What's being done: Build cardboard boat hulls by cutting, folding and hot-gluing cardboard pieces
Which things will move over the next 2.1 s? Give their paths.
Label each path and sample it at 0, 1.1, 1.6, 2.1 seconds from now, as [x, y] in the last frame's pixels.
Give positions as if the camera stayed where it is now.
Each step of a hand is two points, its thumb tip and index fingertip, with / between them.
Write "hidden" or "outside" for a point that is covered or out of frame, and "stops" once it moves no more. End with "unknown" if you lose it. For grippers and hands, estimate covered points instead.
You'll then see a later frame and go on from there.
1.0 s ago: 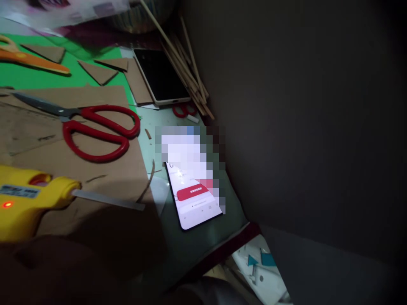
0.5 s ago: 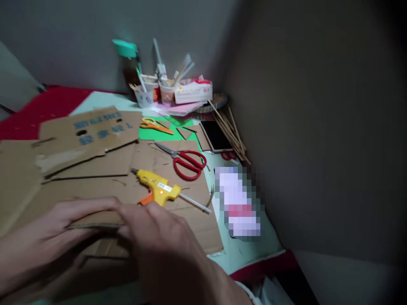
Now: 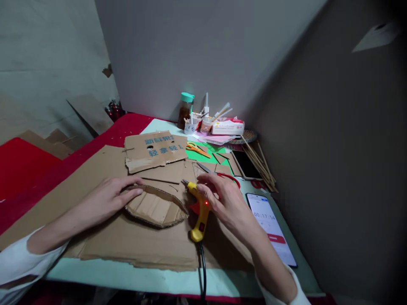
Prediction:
cardboard boat hull: [156, 207] [147, 209] stops
left hand: [142, 187]/[144, 186] [140, 169]/[141, 165] [123, 163]/[133, 159] unknown
right hand: [198, 187]/[194, 185] [215, 192]/[208, 173] [210, 176]/[205, 166] [216, 173]/[211, 170]

